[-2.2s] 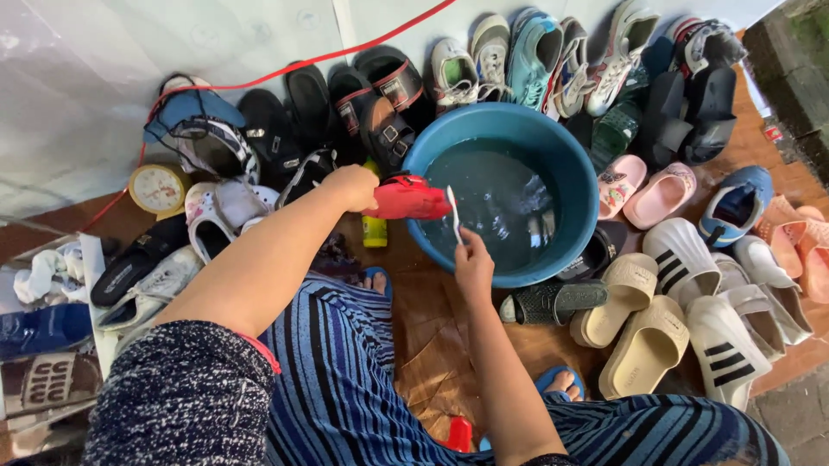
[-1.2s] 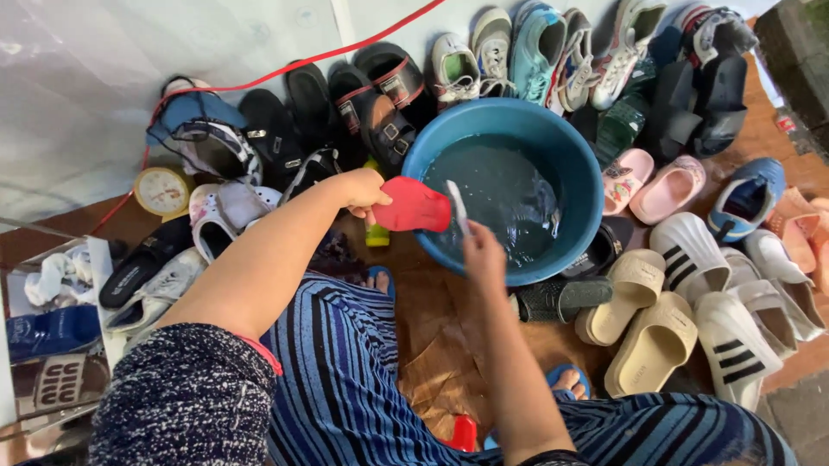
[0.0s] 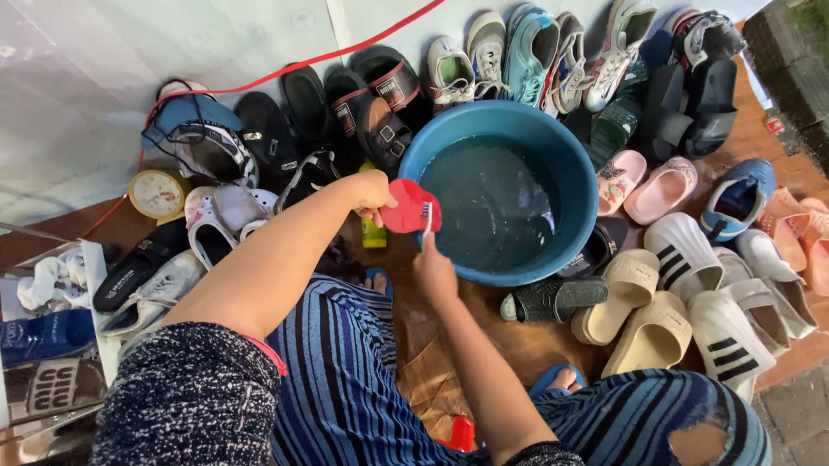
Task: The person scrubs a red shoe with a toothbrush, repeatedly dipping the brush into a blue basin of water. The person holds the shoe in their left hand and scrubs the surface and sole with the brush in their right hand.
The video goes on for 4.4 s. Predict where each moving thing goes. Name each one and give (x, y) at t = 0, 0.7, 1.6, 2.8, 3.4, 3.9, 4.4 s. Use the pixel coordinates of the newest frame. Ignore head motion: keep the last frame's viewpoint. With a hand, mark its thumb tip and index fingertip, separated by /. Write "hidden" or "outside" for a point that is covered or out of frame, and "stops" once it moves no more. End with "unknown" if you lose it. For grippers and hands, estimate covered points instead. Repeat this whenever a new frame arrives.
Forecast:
small red sandal: (408, 207) (408, 206) (404, 203) (417, 202) (466, 187) (443, 197) (407, 204)
white toothbrush: (427, 229) (408, 224) (432, 237) (454, 209) (490, 223) (498, 230) (445, 234)
left hand: (392, 202)/(377, 201) (390, 200)/(372, 197) (384, 199)/(369, 195) (407, 192)/(390, 190) (436, 180)/(436, 179) (420, 181)/(422, 175) (371, 202)/(366, 189)
right hand: (419, 258)/(429, 233) (400, 263)/(413, 230) (426, 268)/(437, 246) (463, 230)/(463, 220) (492, 239)/(490, 230) (500, 250)/(500, 241) (452, 260)/(452, 243)

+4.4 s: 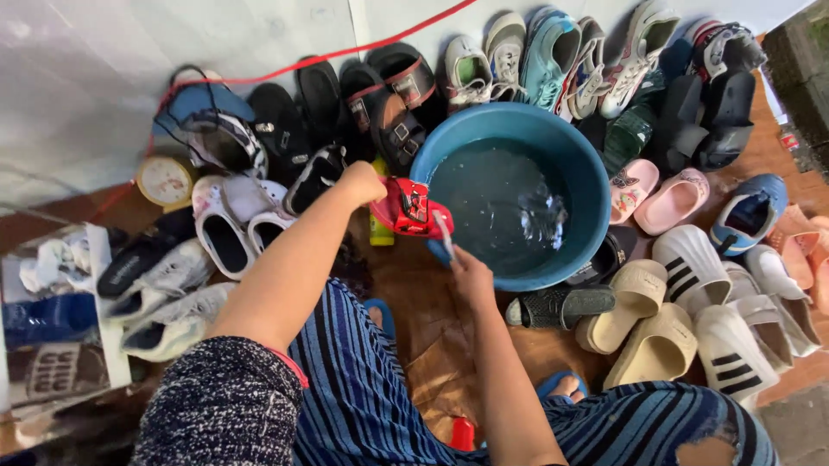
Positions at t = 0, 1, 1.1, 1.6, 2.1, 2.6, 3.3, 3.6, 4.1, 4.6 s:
white toothbrush: (447, 239) (456, 229) (456, 224) (431, 216) (424, 218) (428, 220) (433, 218) (435, 215) (442, 218) (440, 225)
left hand: (376, 207)/(372, 195) (387, 211)/(398, 192) (385, 211)/(398, 199) (394, 214)/(388, 212) (394, 212)/(384, 213) (394, 215)/(383, 216) (395, 208)/(388, 208) (401, 214)/(392, 208) (399, 206)/(392, 206) (382, 212)/(375, 206)
right hand: (454, 264)/(454, 248) (456, 255)/(460, 240) (457, 251)/(461, 235) (437, 247)/(437, 227) (437, 250)/(434, 230) (444, 251)/(440, 229) (448, 251)/(445, 229) (446, 248)/(445, 225) (454, 249)/(451, 228) (451, 253)/(448, 234)

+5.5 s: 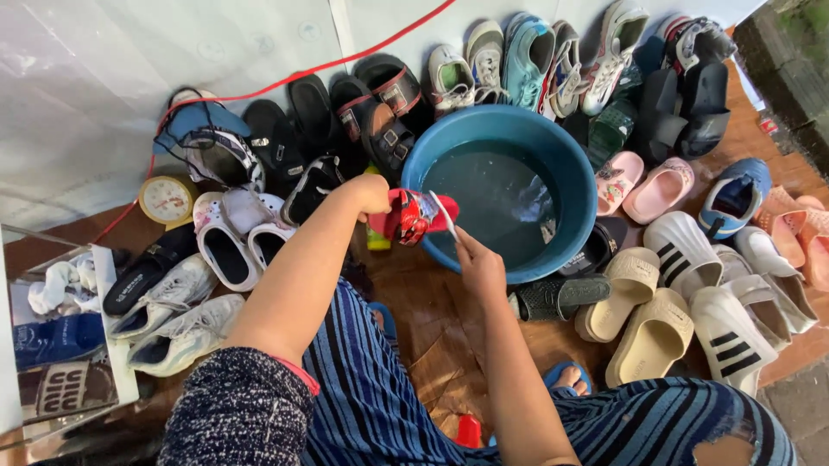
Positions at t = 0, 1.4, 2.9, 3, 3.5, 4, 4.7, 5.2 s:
white toothbrush: (447, 220) (428, 222) (443, 226) (441, 221) (433, 219) (449, 219) (442, 225) (463, 229)
left hand: (387, 211)/(379, 206) (384, 193)/(375, 193) (389, 194)/(386, 207) (388, 195)/(385, 207) (391, 199)/(384, 209) (385, 208)/(385, 204) (379, 210)/(382, 204) (376, 210)/(380, 205)
right hand: (461, 249)/(457, 229) (434, 255)/(437, 231) (450, 258)/(449, 238) (450, 254)/(450, 234) (446, 252)/(443, 231) (464, 252)/(458, 233) (459, 254)/(451, 238) (476, 257)/(469, 240)

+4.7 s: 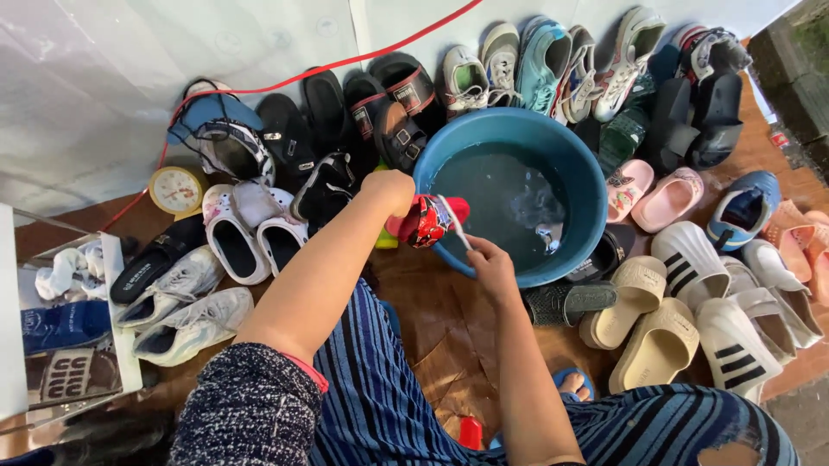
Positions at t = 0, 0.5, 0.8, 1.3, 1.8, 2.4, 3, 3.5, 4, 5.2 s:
small red sandal: (427, 219) (430, 220) (429, 221) (424, 220) (414, 211) (407, 216) stops
white toothbrush: (456, 225) (477, 230) (456, 228) (479, 230) (480, 233) (436, 238) (455, 235) (444, 231) (438, 230) (459, 239)
left hand: (394, 208)/(397, 202) (390, 208)/(394, 203) (388, 206)/(393, 205) (385, 209)/(388, 208) (380, 201)/(374, 211) (369, 200)/(360, 207) (368, 203)/(359, 208) (365, 204)/(360, 199) (369, 214)/(362, 205) (374, 200)/(363, 213)
right hand: (471, 255)/(464, 239) (488, 259)/(481, 242) (468, 256)/(465, 240) (488, 255)/(485, 241) (493, 255)/(490, 245) (442, 258)/(439, 240) (463, 258)/(460, 243) (452, 258)/(451, 242) (446, 255)/(445, 243) (466, 261)/(466, 252)

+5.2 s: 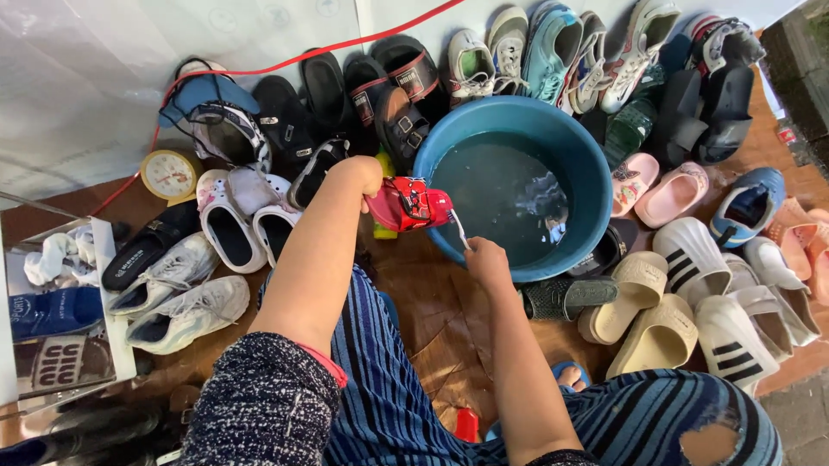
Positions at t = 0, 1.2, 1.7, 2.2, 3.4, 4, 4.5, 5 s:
white toothbrush: (461, 232) (461, 223) (454, 221) (443, 219) (457, 217) (464, 220) (458, 212) (455, 214)
left hand: (376, 191)/(365, 204) (381, 199)/(367, 199) (381, 203)/(366, 206) (377, 203)/(363, 204) (381, 196)/(373, 198) (390, 198)/(385, 198) (390, 203)/(387, 208) (396, 205)/(390, 207)
right hand: (469, 254)/(468, 245) (466, 244)/(468, 232) (456, 241)/(459, 229) (448, 244)/(449, 230) (471, 251)/(469, 232) (478, 251)/(476, 234) (474, 245)/(473, 230) (473, 242)/(471, 232)

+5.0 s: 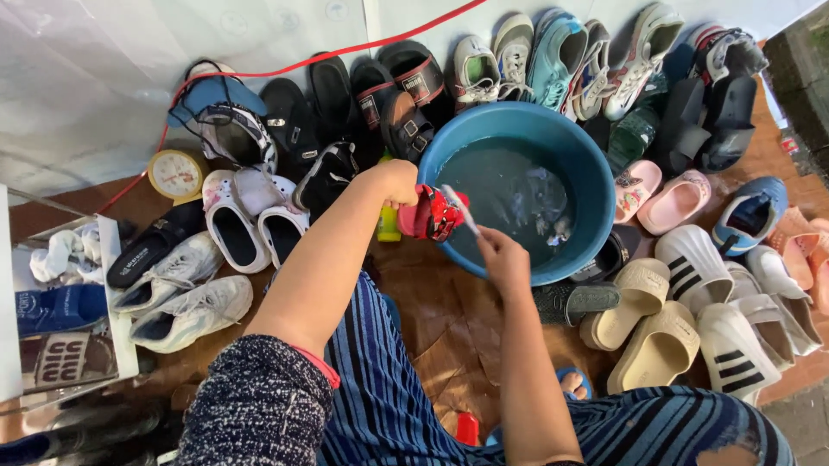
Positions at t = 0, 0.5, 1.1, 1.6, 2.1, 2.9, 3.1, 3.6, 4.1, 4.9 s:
white toothbrush: (464, 214) (474, 221) (452, 214) (463, 214) (472, 216) (474, 219) (446, 214) (453, 231) (454, 230) (490, 217)
left hand: (405, 204)/(399, 206) (407, 206)/(398, 206) (409, 203)/(408, 194) (402, 204)/(404, 192) (408, 202)/(400, 198) (403, 199)/(392, 200) (403, 198)/(392, 200) (400, 195)/(388, 199) (399, 196)/(389, 199) (427, 210)/(414, 214)
right hand: (481, 242)/(480, 232) (488, 247)/(485, 236) (472, 241)/(469, 231) (481, 243)/(478, 235) (484, 243)/(483, 233) (484, 246)/(482, 235) (461, 243)/(460, 229) (451, 263)/(451, 252) (449, 262)/(446, 254) (467, 232)/(467, 236)

